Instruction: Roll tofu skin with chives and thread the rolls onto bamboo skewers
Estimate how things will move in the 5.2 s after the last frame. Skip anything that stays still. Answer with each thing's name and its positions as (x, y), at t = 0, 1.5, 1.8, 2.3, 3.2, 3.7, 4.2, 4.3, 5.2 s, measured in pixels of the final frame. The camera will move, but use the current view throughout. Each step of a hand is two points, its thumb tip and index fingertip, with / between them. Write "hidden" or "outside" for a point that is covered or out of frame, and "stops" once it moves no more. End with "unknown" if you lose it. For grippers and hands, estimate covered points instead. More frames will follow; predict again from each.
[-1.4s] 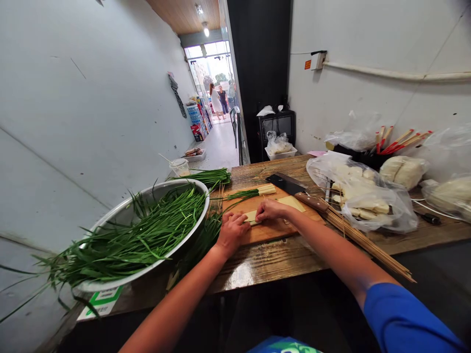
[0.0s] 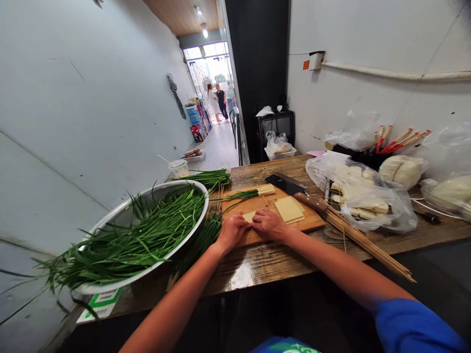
left hand: (251, 225)/(251, 228) (247, 224)/(249, 225) (250, 227)/(253, 229) (250, 223)/(250, 229) (248, 223)/(248, 230) (247, 226)/(248, 227) (245, 224)/(247, 225) (244, 226)/(248, 225) (243, 218)/(246, 221)
right hand: (253, 227)/(254, 227) (253, 224)/(252, 226) (252, 224)/(252, 225) (253, 226)/(256, 226) (253, 226)/(254, 225) (253, 222)/(256, 224) (250, 224)/(253, 223) (250, 222)/(253, 222) (251, 216)/(254, 218)

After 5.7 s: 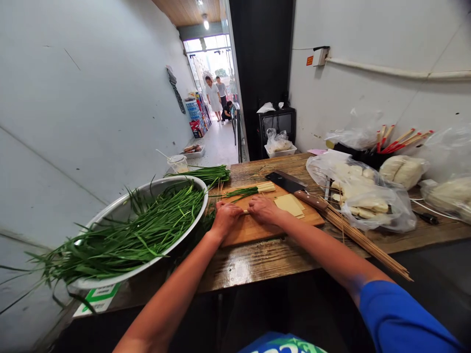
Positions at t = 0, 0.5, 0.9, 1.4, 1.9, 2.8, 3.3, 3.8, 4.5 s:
bamboo skewer with tofu chive rolls: (266, 187) (264, 187) (264, 177) (260, 239) (252, 231) (250, 230) stops
right hand: (250, 212)/(253, 214) (264, 202)/(268, 200) (269, 188)/(269, 191) (275, 265)/(276, 273) (261, 252)/(260, 258) (254, 251)/(253, 258) (253, 251)/(250, 257) (253, 250)/(250, 256) (252, 249)/(249, 252)

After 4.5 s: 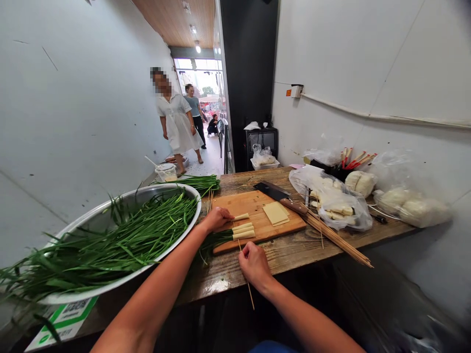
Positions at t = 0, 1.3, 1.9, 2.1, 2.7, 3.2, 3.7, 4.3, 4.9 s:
bamboo skewer with tofu chive rolls: (243, 231) (241, 224) (245, 223) (246, 225) (244, 224) (246, 223) stops
bamboo skewer: hidden hidden hidden hidden hidden hidden (326, 225) (316, 224) (270, 260)
left hand: (231, 219)/(235, 220) (231, 218)/(235, 219) (239, 222)/(244, 213) (244, 227)/(248, 216) (241, 231)/(246, 220) (243, 228)/(248, 219) (247, 225)/(248, 216) stops
right hand: (245, 253)/(242, 257) (240, 243)/(238, 246) stops

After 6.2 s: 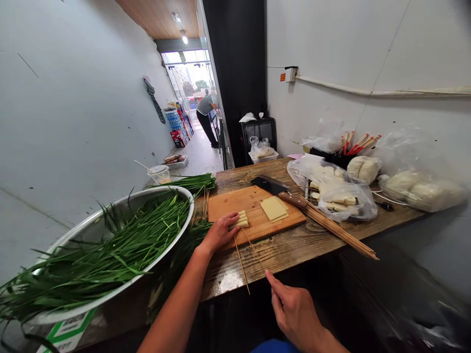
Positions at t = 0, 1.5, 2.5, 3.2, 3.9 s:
right hand: (276, 291)/(264, 272) (260, 273)/(252, 257) (259, 273)/(251, 258) (256, 271)/(250, 257) (254, 267)/(248, 255)

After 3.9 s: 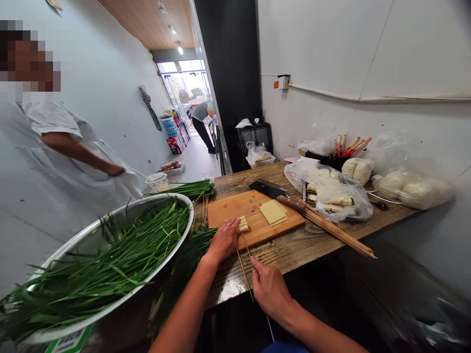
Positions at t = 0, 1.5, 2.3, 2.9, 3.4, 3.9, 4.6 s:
bamboo skewer: (251, 258) (252, 255) (252, 252) (249, 250) (248, 241) (253, 278) (247, 259)
left hand: (238, 229)/(241, 221) (238, 229)/(241, 220) (238, 229)/(241, 220) (239, 228)/(242, 220) (238, 229)/(242, 220) (238, 229)/(242, 220) (228, 237)/(229, 224)
right hand: (256, 272)/(249, 260) (251, 262)/(244, 256) (250, 258)/(247, 252) (249, 255)/(247, 253) (248, 256)/(245, 250) (246, 249)/(246, 244) (246, 267)/(251, 254)

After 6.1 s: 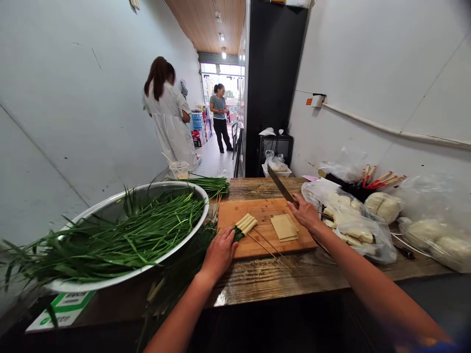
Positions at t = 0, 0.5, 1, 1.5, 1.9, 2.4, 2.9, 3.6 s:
cleaver with wooden handle: (282, 187) (254, 229) (251, 234) (251, 233) (247, 232) (279, 260) (291, 198) (287, 195)
bunch of chive ends: (234, 234) (236, 237) (236, 238) (235, 238) (235, 238) (229, 237) (226, 236) (218, 231)
left hand: (235, 242)/(237, 232) (236, 244)/(238, 234) (235, 244)/(240, 235) (235, 243)/(239, 236) (235, 243)/(241, 237) (227, 240)/(234, 242) (226, 239)/(231, 242) (218, 237)/(222, 242)
right hand: (291, 204)/(292, 197) (272, 237)/(270, 233) (268, 240)/(268, 239) (267, 241)/(267, 242) (260, 240)/(260, 242) (302, 269)/(301, 273) (306, 214)/(306, 211) (291, 203)/(297, 202)

